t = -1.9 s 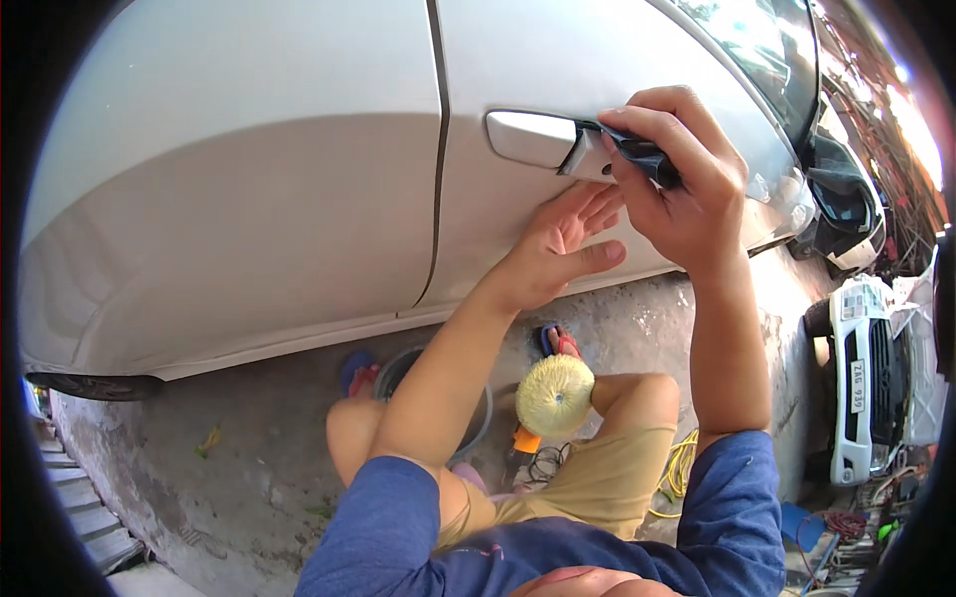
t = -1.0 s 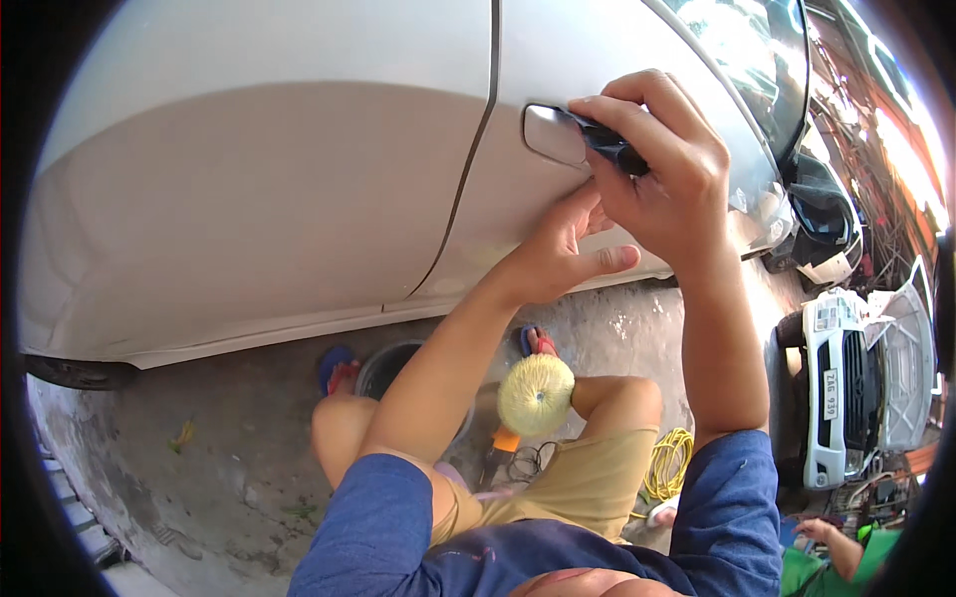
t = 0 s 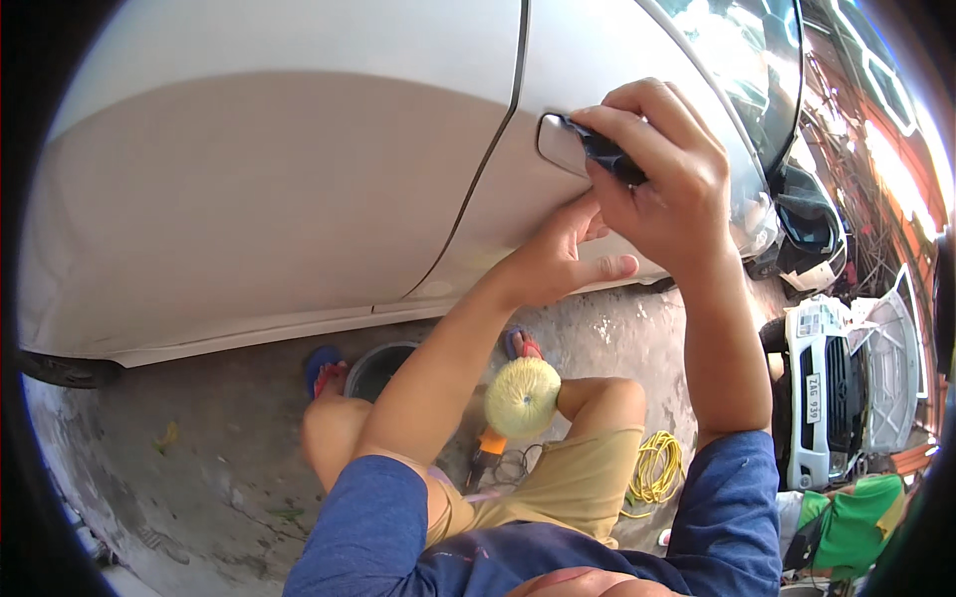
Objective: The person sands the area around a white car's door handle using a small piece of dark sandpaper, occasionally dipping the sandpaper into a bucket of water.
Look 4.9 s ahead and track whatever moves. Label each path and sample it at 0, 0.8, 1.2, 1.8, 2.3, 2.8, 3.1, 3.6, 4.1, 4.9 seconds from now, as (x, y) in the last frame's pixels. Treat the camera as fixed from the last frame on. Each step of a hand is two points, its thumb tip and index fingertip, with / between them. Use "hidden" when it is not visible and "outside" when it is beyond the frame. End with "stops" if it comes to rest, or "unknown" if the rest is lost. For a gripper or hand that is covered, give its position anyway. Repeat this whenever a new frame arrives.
folded dark sandpaper: (609, 154) (639, 164) (639, 163) (656, 164) (637, 169) (664, 177) (663, 176) (667, 173) (674, 186) (668, 169)
right hand: (619, 156)/(600, 122) (630, 166)/(613, 125) (627, 162)/(611, 125) (639, 163)/(628, 128) (644, 169)/(631, 135) (648, 167)/(644, 143) (646, 169)/(638, 141) (651, 171)/(635, 140) (667, 175)/(651, 142) (649, 158)/(648, 143)

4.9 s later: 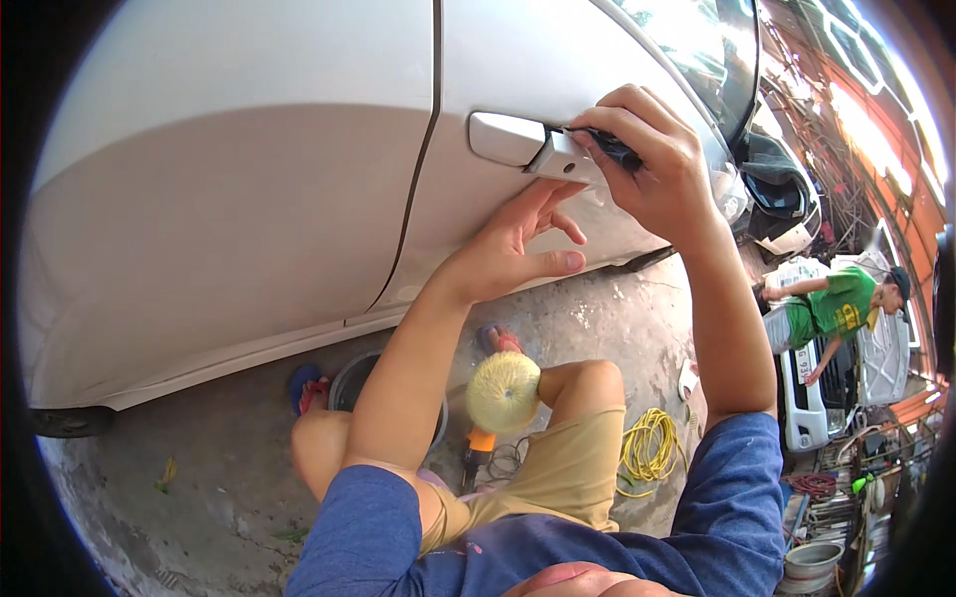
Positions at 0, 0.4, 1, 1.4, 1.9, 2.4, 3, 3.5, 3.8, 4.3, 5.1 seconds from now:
folded dark sandpaper: (612, 146) (608, 145) (601, 148) (562, 143) (584, 144) (540, 135) (607, 146) (608, 151) (597, 151) (584, 148) (593, 133)
right hand: (592, 138)/(587, 123) (584, 135)/(578, 121) (588, 142)/(563, 117) (573, 142)/(542, 110) (575, 144)/(544, 114) (556, 139)/(525, 103) (595, 138)/(582, 121) (584, 138)/(584, 125) (577, 138)/(578, 125) (579, 144)/(574, 122) (603, 140)/(593, 116)

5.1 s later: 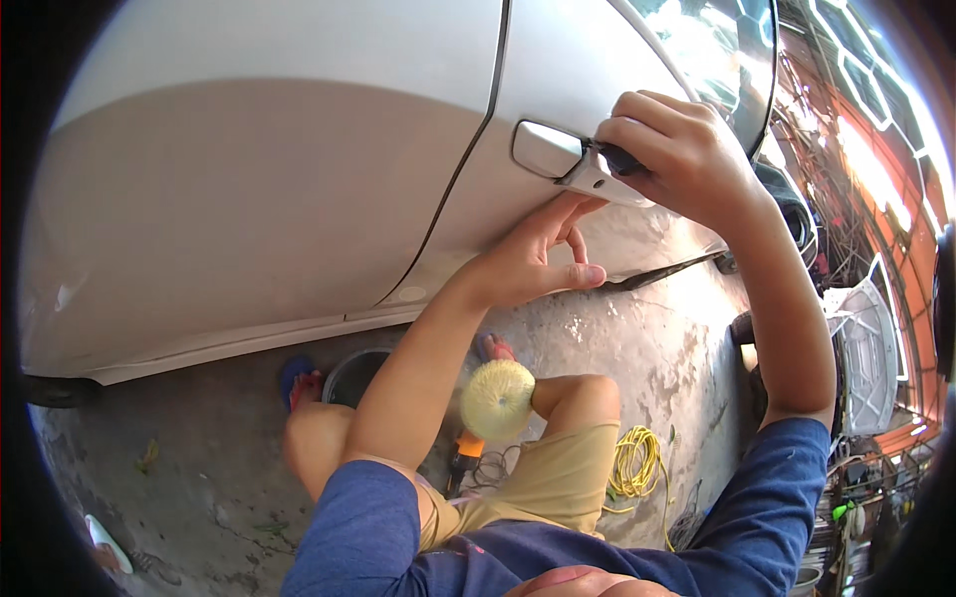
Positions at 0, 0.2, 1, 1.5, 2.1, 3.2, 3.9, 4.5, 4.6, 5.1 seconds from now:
folded dark sandpaper: (618, 157) (623, 162) (613, 308) (569, 405) (505, 403) (515, 400) (474, 395) (421, 389) (418, 387) (426, 375)
left hand: (605, 284)/(613, 199) (605, 286)/(612, 201) (554, 317)/(550, 283) (543, 406)/(531, 395) (487, 420)/(477, 412) (503, 405)/(493, 413) (451, 366)/(446, 383) (401, 395)/(394, 391) (405, 387)/(397, 383) (400, 375)/(392, 374)
right hand: (626, 164)/(621, 140) (625, 166)/(620, 142) (604, 297)/(595, 290) (566, 411)/(554, 399) (513, 429)/(510, 416) (510, 405)/(522, 388) (466, 409)/(475, 373) (420, 400)/(415, 394) (417, 395)/(414, 393) (421, 378)/(419, 373)

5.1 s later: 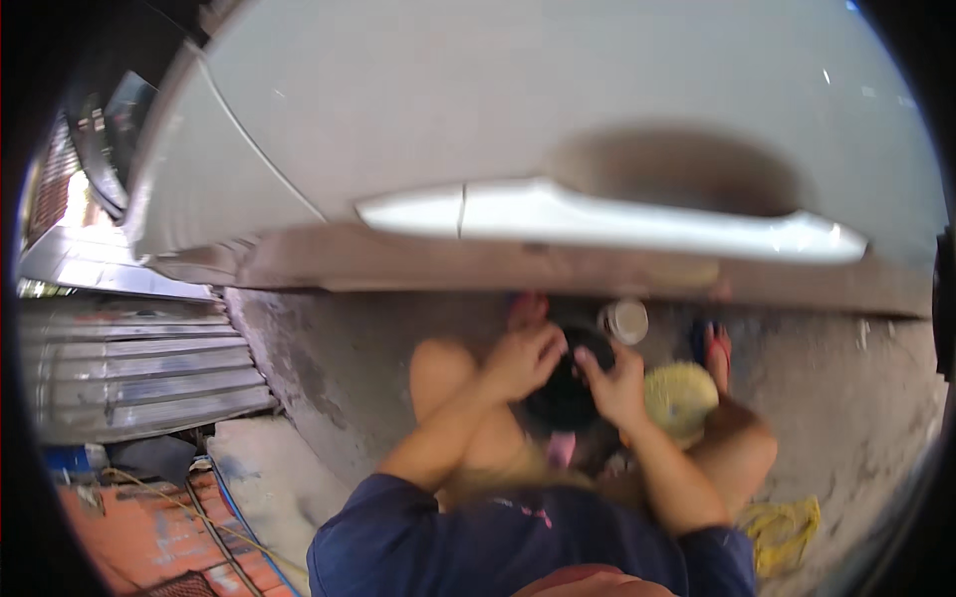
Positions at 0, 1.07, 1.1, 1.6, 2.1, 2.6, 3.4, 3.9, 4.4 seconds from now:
folded dark sandpaper: (589, 357) (629, 356) (627, 355) (606, 357) (476, 148) (487, 153) (506, 169) (490, 154) (485, 163)
left hand: (558, 350)/(554, 345) (467, 350)/(462, 352) (471, 348)/(465, 350) (491, 342)/(490, 342) (600, 261)/(621, 237) (604, 240)/(637, 240) (609, 245)/(638, 247) (601, 246)/(632, 249) (610, 248)/(638, 254)
right hand: (581, 359)/(585, 351) (614, 366)/(631, 358) (614, 362)/(631, 355) (591, 354)/(589, 338) (506, 156)/(439, 142) (498, 136)/(438, 133) (492, 142)/(447, 128) (476, 130)/(438, 118) (474, 129)/(432, 123)

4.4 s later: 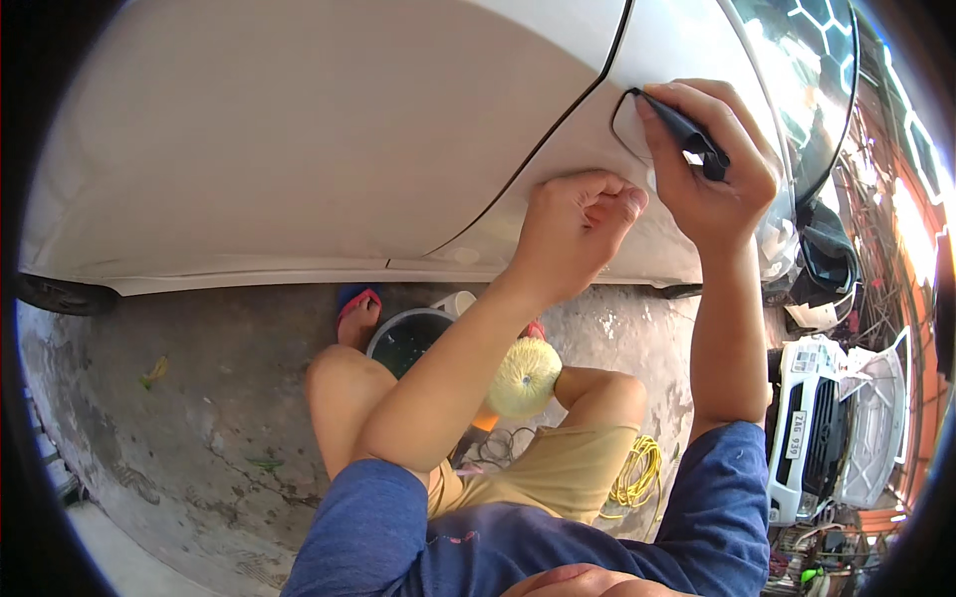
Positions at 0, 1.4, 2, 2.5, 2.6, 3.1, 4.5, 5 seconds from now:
folded dark sandpaper: (686, 131) (697, 127) (721, 145) (715, 155) (731, 170) (693, 198) (532, 121) (526, 113)
left hand: (643, 199)/(637, 209) (647, 199)/(639, 208) (644, 201)/(639, 207) (640, 206)/(634, 213) (639, 205)/(637, 214) (584, 168)/(585, 164) (581, 93)/(555, 84) (571, 87)/(553, 75)
right hand: (661, 107)/(670, 94) (669, 110)/(675, 94) (684, 125)/(692, 111) (694, 142)/(700, 127) (703, 148)/(712, 137) (659, 161)/(688, 154) (511, 332)/(527, 297) (509, 338)/(525, 304)

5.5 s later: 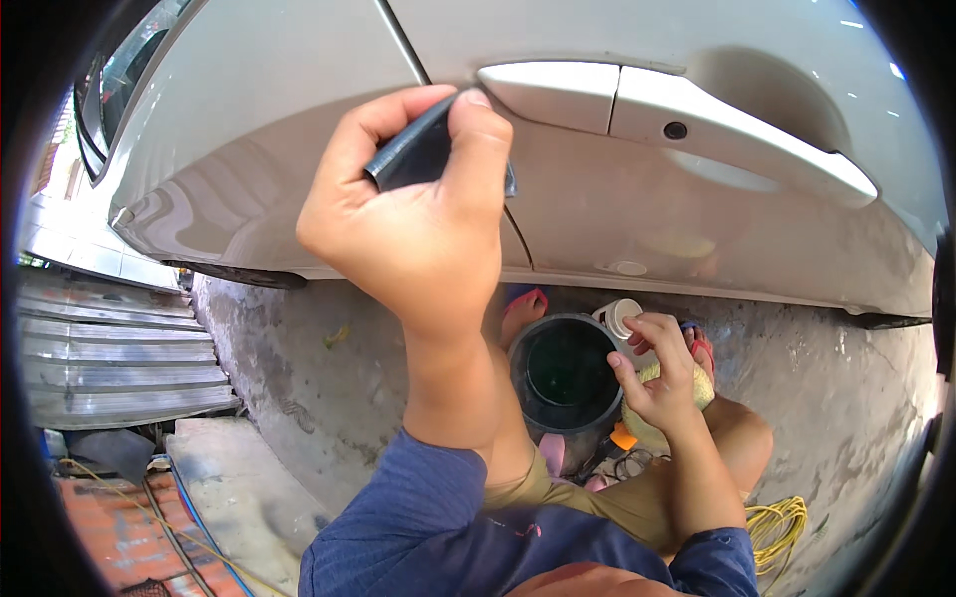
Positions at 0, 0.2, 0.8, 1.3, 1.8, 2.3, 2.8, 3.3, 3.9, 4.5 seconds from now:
folded dark sandpaper: (421, 149) (421, 152) (427, 146) (416, 134) (419, 142) (415, 149) (430, 153) (461, 172) (463, 169) (446, 156)
left hand: (476, 95)/(450, 104) (472, 89)/(446, 98) (478, 84)/(442, 99) (467, 80)/(437, 87) (468, 88)/(445, 94) (466, 90)/(437, 99) (474, 92)/(443, 110) (500, 119)/(478, 133) (490, 110)/(468, 128) (473, 93)/(448, 113)

